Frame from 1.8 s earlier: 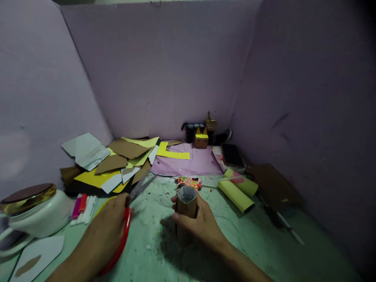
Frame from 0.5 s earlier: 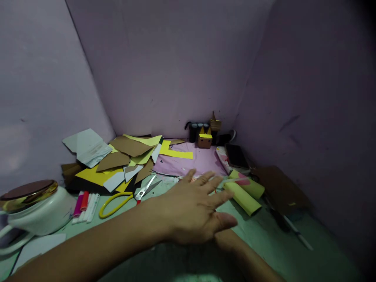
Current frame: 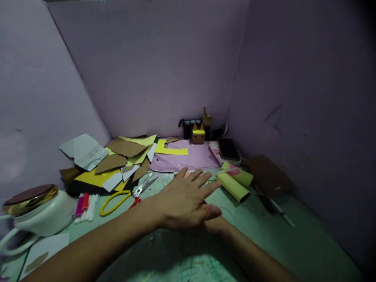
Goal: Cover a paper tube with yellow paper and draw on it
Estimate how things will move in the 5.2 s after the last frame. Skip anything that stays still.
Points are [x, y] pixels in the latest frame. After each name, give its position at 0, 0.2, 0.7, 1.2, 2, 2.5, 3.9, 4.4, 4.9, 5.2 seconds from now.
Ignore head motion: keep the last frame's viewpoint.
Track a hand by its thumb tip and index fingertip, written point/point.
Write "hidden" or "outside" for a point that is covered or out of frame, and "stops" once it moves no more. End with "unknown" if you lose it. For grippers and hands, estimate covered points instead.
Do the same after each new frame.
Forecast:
brown cardboard tube: [186, 202] [186, 201] [191, 219] [165, 180] [177, 187] [172, 184] [206, 189] [198, 185] [196, 181] [196, 180]
left hand: [222, 205]/[219, 181] [164, 151]/[177, 146] [178, 203]/[178, 201] [150, 180]/[146, 179] [163, 193]/[163, 188] [159, 190]/[157, 182] unknown
right hand: [180, 204]/[176, 188] [183, 207]/[177, 191] [180, 198]/[173, 184] [191, 193]/[188, 179] [194, 191]/[192, 194] [195, 190]/[197, 190] [207, 166]/[195, 172] [202, 167]/[194, 173] [202, 172]/[199, 172] [202, 174]/[201, 170]

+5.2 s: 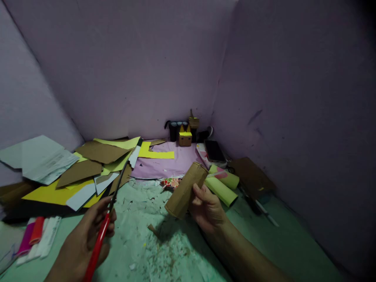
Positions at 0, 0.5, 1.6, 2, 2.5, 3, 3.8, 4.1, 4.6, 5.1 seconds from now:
brown cardboard tube: [186, 190] [186, 184] [184, 188] [184, 191] [183, 190] [184, 189] [175, 198] [173, 201] [173, 200] [165, 205]
red and yellow scissors: [108, 215] [150, 226] [150, 222] [150, 222] [147, 220] [148, 223] [94, 204] [90, 208] stops
left hand: [111, 226]/[113, 201] [138, 234]/[150, 210] [131, 229]/[146, 214] [133, 229]/[148, 215] [136, 226]/[148, 214] [143, 228]/[153, 217] [92, 203]/[92, 200] [150, 219]/[142, 211] [127, 197]/[120, 182] [154, 230]/[155, 203]
right hand: [193, 184]/[191, 177] [196, 182]/[194, 177] [189, 185]/[189, 178] [190, 186]/[191, 177] [190, 185]/[192, 176] [190, 184]/[193, 176] [185, 194]/[178, 187] [179, 200]/[176, 189] [182, 200]/[177, 190] [181, 204]/[180, 181]

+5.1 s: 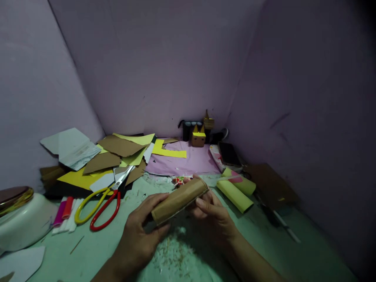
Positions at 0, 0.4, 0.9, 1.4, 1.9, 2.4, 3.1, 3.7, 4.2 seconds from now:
brown cardboard tube: [179, 201] [174, 197] [177, 202] [151, 182] [152, 183] [150, 182] [153, 187] stops
colorful patterned hot glue gun: [182, 181] [182, 181] [182, 181] [182, 181] [180, 187] [180, 190] [168, 211] [174, 208] [178, 203]
left hand: [168, 223]/[169, 197] [159, 217]/[162, 195] [154, 221]/[163, 196] [146, 199]/[141, 181] [141, 200]/[140, 181] [134, 202]/[139, 180] [136, 208]/[146, 184] stops
right hand: [196, 201]/[195, 179] [195, 200]/[200, 183] [186, 211]/[187, 199] [223, 177]/[224, 179] [189, 196]/[196, 200] [190, 209]/[193, 211] [174, 231]/[166, 213] [177, 229]/[178, 227] [179, 220]/[174, 212]

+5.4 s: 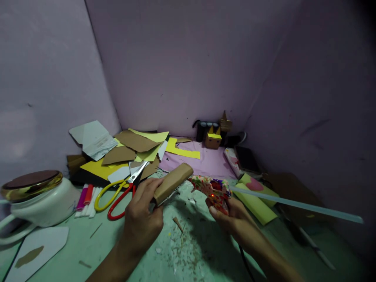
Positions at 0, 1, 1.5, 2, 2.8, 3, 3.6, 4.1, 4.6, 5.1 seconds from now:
brown cardboard tube: [172, 184] [172, 184] [179, 192] [185, 196] [196, 205] [197, 205] [196, 206] [196, 205] [192, 210] [191, 209]
left hand: [157, 199]/[164, 179] [157, 199]/[164, 180] [169, 206]/[167, 186] [175, 212]/[172, 189] [186, 216]/[178, 196] [186, 217]/[179, 198] [186, 217]/[180, 199] [186, 216]/[180, 199] [189, 216]/[178, 201] [186, 215]/[175, 201]
right hand: [207, 207]/[215, 212] [209, 203]/[214, 205] [210, 192]/[214, 198] [221, 202]/[221, 180] [208, 210]/[213, 182] [208, 210]/[213, 182] [209, 212]/[213, 184] [209, 212]/[213, 185] [206, 216]/[208, 190] [206, 216]/[209, 190]

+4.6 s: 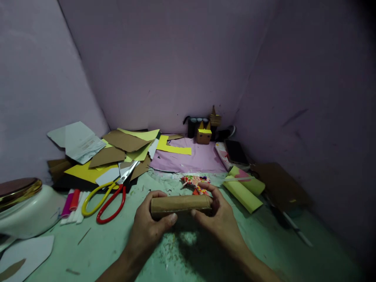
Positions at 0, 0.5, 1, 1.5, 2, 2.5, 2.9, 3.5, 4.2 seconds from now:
left hand: [177, 213]/[167, 199] [174, 212]/[164, 199] [171, 209]/[161, 196] [172, 211]/[162, 197] [172, 212]/[162, 203] [172, 212]/[165, 206] [173, 211]/[169, 204] [173, 212]/[174, 202] [173, 212]/[174, 201]
right hand: [193, 211]/[197, 186] [194, 211]/[197, 185] [198, 205]/[202, 181] [198, 205]/[204, 185] [198, 205]/[205, 186] [199, 203]/[207, 184] [202, 197]/[210, 181] [205, 193]/[212, 178] [206, 193]/[213, 179]

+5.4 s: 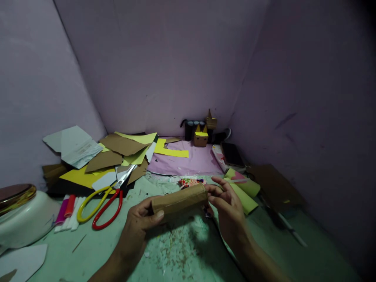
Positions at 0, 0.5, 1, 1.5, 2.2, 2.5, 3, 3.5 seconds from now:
brown cardboard tube: [179, 201] [175, 197] [173, 197] [172, 196] [172, 195] [174, 197] [180, 202] [184, 205]
left hand: [166, 211]/[167, 199] [163, 205]/[163, 197] [162, 205]/[160, 199] [162, 203]/[159, 199] [160, 205]/[160, 197] [162, 207]/[163, 197] [167, 214]/[167, 200] [170, 217]/[169, 203]
right hand: [209, 194]/[213, 179] [217, 190]/[224, 177] [218, 191]/[225, 177] [217, 191]/[225, 177] [218, 190]/[227, 178] [214, 190]/[224, 179] [198, 205]/[205, 179] [194, 206]/[200, 182]

